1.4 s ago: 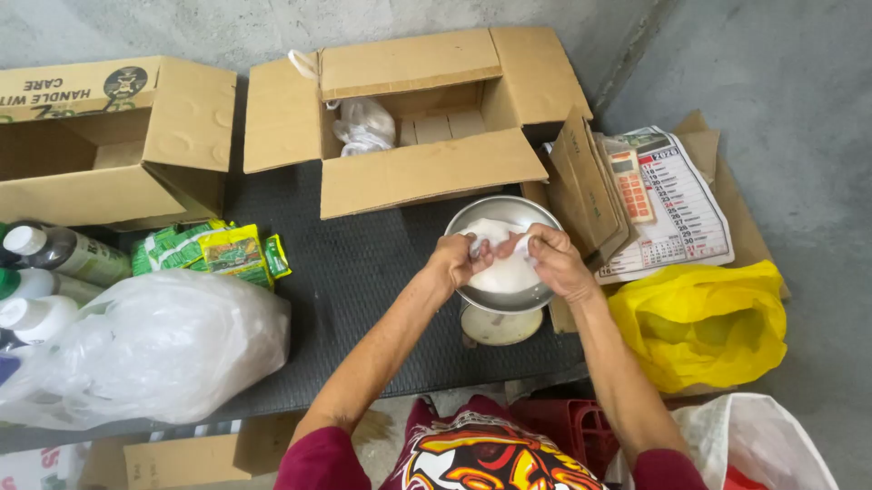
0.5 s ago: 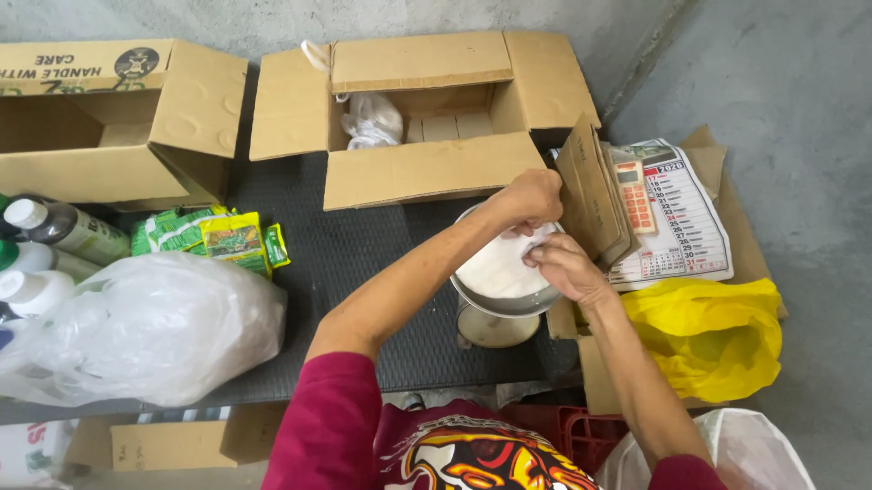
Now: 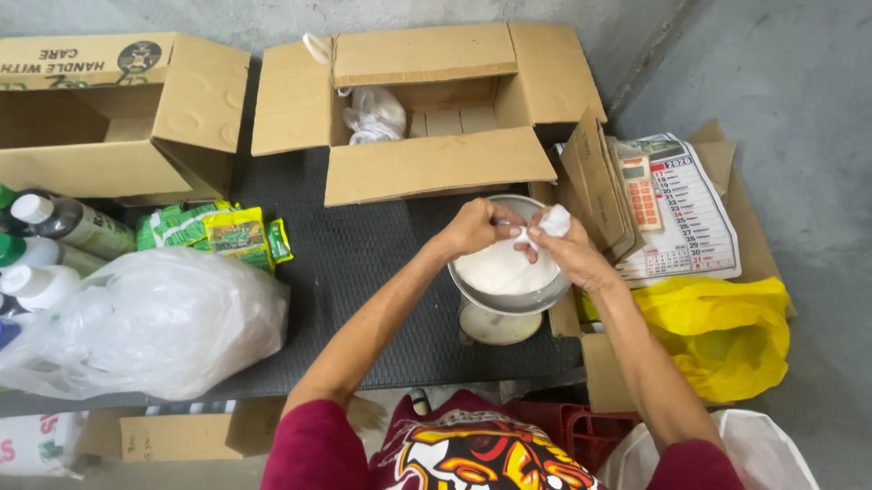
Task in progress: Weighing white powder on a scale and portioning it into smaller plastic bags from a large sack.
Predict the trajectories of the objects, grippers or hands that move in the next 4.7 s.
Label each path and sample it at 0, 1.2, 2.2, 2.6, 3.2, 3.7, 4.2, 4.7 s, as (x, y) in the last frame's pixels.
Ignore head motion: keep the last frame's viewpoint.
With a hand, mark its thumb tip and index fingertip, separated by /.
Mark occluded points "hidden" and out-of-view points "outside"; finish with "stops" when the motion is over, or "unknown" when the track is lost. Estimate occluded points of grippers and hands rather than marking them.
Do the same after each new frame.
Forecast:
left hand: (514, 241)/(518, 232) (521, 257)/(512, 242) (508, 222)/(509, 225) (490, 222)/(485, 224) (493, 225)/(491, 220) (509, 227)/(509, 221) (519, 254)/(526, 231) (516, 253)/(512, 246)
right hand: (531, 231)/(532, 224) (528, 260)/(538, 252) (519, 259)/(517, 250) (531, 286)/(524, 281) (549, 288)/(552, 285) (521, 248)/(517, 245) (527, 237)/(533, 223) (525, 259)/(526, 249)

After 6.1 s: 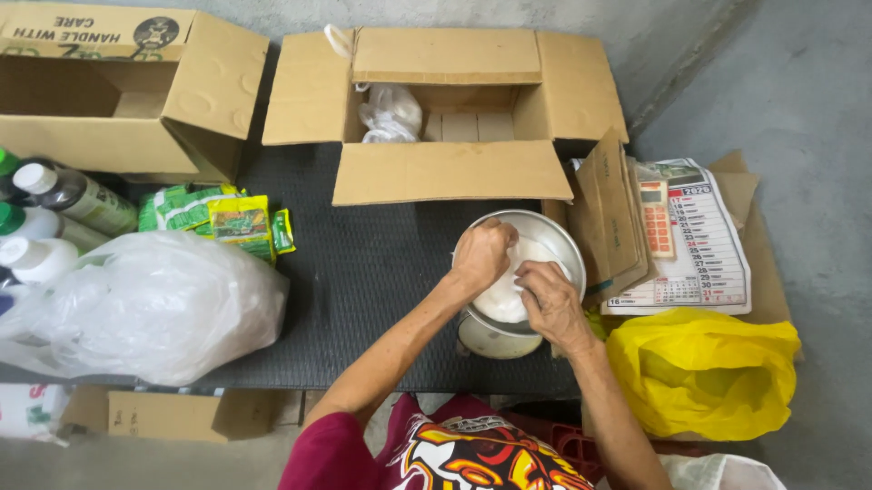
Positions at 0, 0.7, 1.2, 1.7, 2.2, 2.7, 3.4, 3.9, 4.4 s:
small clear plastic bag: hidden hidden hidden hidden hidden (244, 218) (53, 238) (205, 204) (338, 251)
large white bag stuffed with plastic bags: (161, 308) (161, 308) (161, 308) (191, 305) (198, 298) (195, 301) (218, 290) (191, 323) (191, 323)
left hand: (501, 249)/(512, 243) (488, 262)/(499, 240) (283, 281)/(245, 248) (321, 299)/(306, 275) (254, 309)/(248, 296) (248, 318)/(241, 308) (24, 238)/(19, 229) (141, 244)/(151, 221) (296, 217)/(282, 200)
right hand: (523, 292)/(520, 284) (507, 272)/(502, 257) (374, 288)/(360, 265) (220, 314)/(194, 271) (234, 244)/(245, 237) (248, 206)/(252, 197) (238, 316)/(223, 289) (275, 169)/(276, 123) (377, 261)/(376, 254)

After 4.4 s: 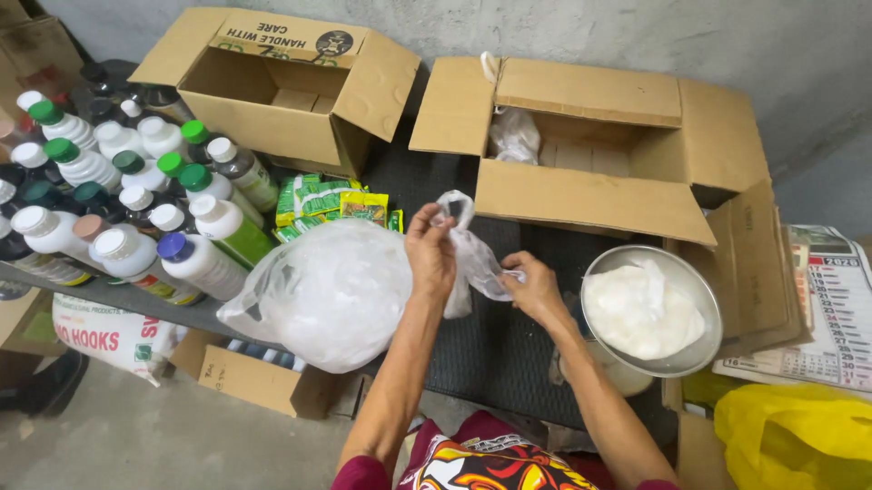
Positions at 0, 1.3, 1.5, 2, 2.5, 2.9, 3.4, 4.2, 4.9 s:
small bag of white powder: (643, 310) (643, 310) (643, 310) (643, 310) (643, 310) (643, 310) (643, 310) (657, 345) (686, 297)
small clear plastic bag: (471, 259) (491, 290) (478, 279) (485, 292) (487, 310) (488, 317) (497, 329) (506, 342) (506, 342)
left hand: (446, 222)/(437, 206) (454, 297)/(462, 290) (428, 257)/(437, 239) (445, 297)/(459, 277) (462, 307)/(454, 303) (466, 312)/(454, 305) (471, 321)/(471, 306) (656, 344)/(663, 322) (704, 256)/(710, 243)
right hand: (501, 275)/(500, 269) (536, 251)/(522, 250) (526, 287)/(519, 259) (516, 303)/(534, 267) (518, 321)/(519, 296) (504, 330)/(505, 306) (489, 342)/(486, 327) (667, 357)/(671, 326) (728, 272)/(729, 267)

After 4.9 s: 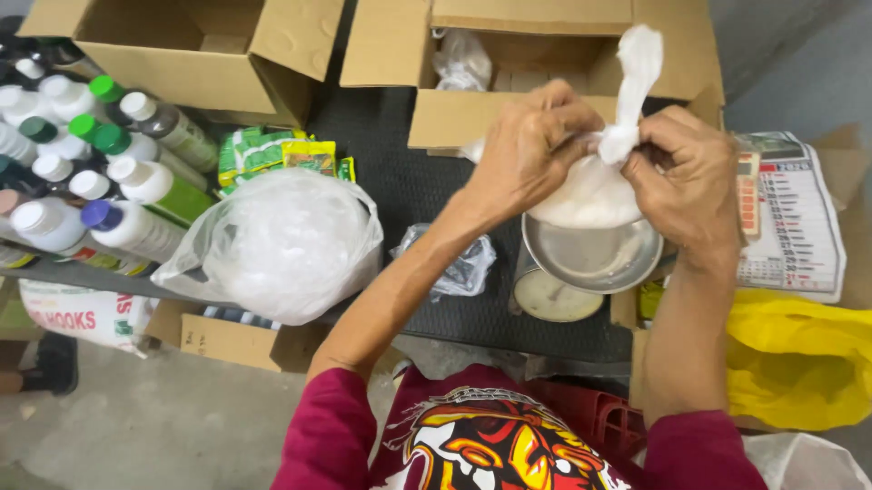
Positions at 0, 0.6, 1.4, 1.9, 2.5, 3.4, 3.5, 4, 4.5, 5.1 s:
small bag of white powder: (593, 188) (452, 244) (453, 257) (454, 262) (435, 258) (444, 253) (443, 253) (454, 253) (446, 250) (430, 250)
small clear plastic bag: (456, 263) (456, 263) (456, 263) (456, 263) (444, 253) (435, 241) (434, 242) (440, 245) (434, 242) (428, 238)
left hand: (593, 136)/(596, 121) (454, 210)/(452, 204) (414, 241)/(406, 219) (409, 247)/(411, 247) (420, 234)/(426, 230) (409, 233)/(416, 233) (405, 231)/(400, 222) (435, 255)/(442, 241) (423, 262)/(427, 242) (401, 238)/(406, 233)
right hand: (619, 151)/(619, 146) (468, 220)/(464, 216) (476, 260)/(474, 253) (479, 261)/(476, 256) (452, 257)/(447, 247) (473, 228)/(474, 227) (479, 230)/(479, 231) (478, 232)/(475, 233) (468, 229)/(467, 231) (473, 204)/(472, 212)

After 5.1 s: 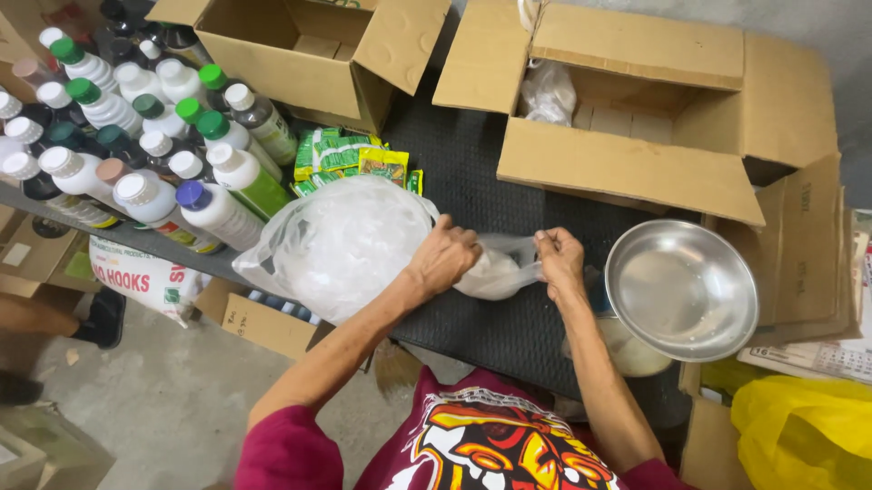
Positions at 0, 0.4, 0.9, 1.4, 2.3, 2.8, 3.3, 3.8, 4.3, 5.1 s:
small bag of white powder: (488, 274) (484, 277) (480, 257) (479, 184) (727, 95) (651, 123) (628, 134) (628, 116) (625, 132) (625, 132)
small clear plastic bag: (497, 267) (484, 273) (479, 252) (487, 159) (754, 79) (664, 115) (636, 127) (630, 109) (626, 126) (626, 126)
large white bag stuffed with plastic bags: (346, 246) (346, 246) (346, 246) (346, 246) (346, 246) (346, 246) (346, 246) (346, 246) (346, 246) (377, 269)
plain open cardboard box: (629, 113) (629, 113) (629, 113) (629, 113) (629, 113) (673, 104) (691, 115) (674, 137) stops
left hand: (464, 258)/(468, 254) (491, 248)/(511, 241) (498, 273)/(464, 201) (474, 126)/(488, 102) (595, 97)/(596, 103) outside/(596, 10) (628, 12)/(607, 19) (590, 68)/(575, 67) (481, 150)/(489, 159) (337, 230)/(343, 221)
right hand: (538, 233)/(536, 240) (506, 245)/(508, 211) (465, 217)/(465, 189) (534, 144)/(541, 14) (738, 78)/(739, 68) (682, 90)/(680, 99) (648, 106)/(647, 105) (640, 98)/(639, 86) (560, 124)/(555, 113) (448, 265)/(442, 245)

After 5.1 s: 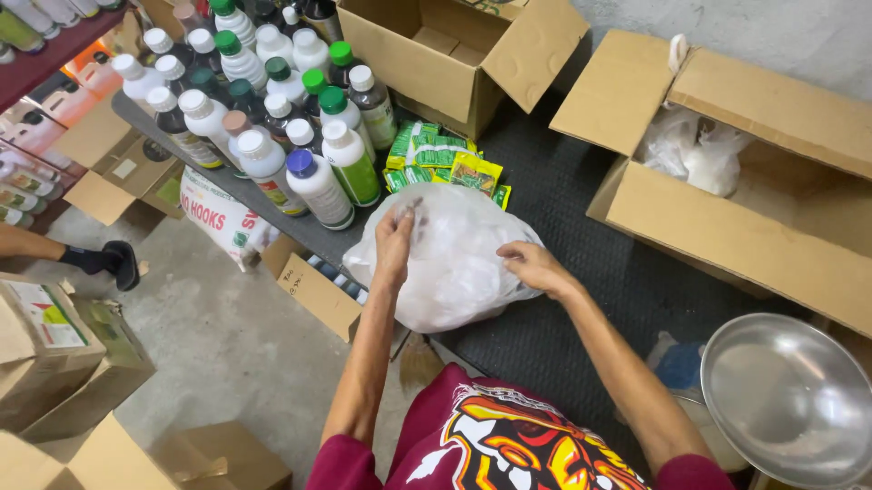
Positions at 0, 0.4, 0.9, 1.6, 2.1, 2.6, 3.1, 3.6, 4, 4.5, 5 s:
large white bag stuffed with plastic bags: (450, 256) (456, 313) stops
small clear plastic bag: (422, 218) (475, 219) (474, 215) (425, 190) (546, 256) (540, 238) (545, 254) (552, 254) (581, 258) (596, 256) (589, 241)
left hand: (411, 212)/(417, 204) (466, 198)/(463, 189) (357, 154)/(369, 151) (426, 183)/(394, 140) (501, 239)/(515, 220) (483, 224)/(495, 221) (479, 192)/(491, 200) (504, 199)/(509, 199) (521, 244)/(522, 254) (521, 253)/(539, 207) (537, 225)/(541, 198)
right hand: (506, 264)/(503, 244) (492, 237)/(498, 212) (583, 242)/(585, 234) (558, 240)/(555, 235) (634, 227)/(615, 233) (634, 235)/(615, 233) (595, 264)/(580, 259) (591, 285)/(577, 270) (671, 234)/(649, 226) (685, 233)/(671, 227) (641, 263)/(630, 227)

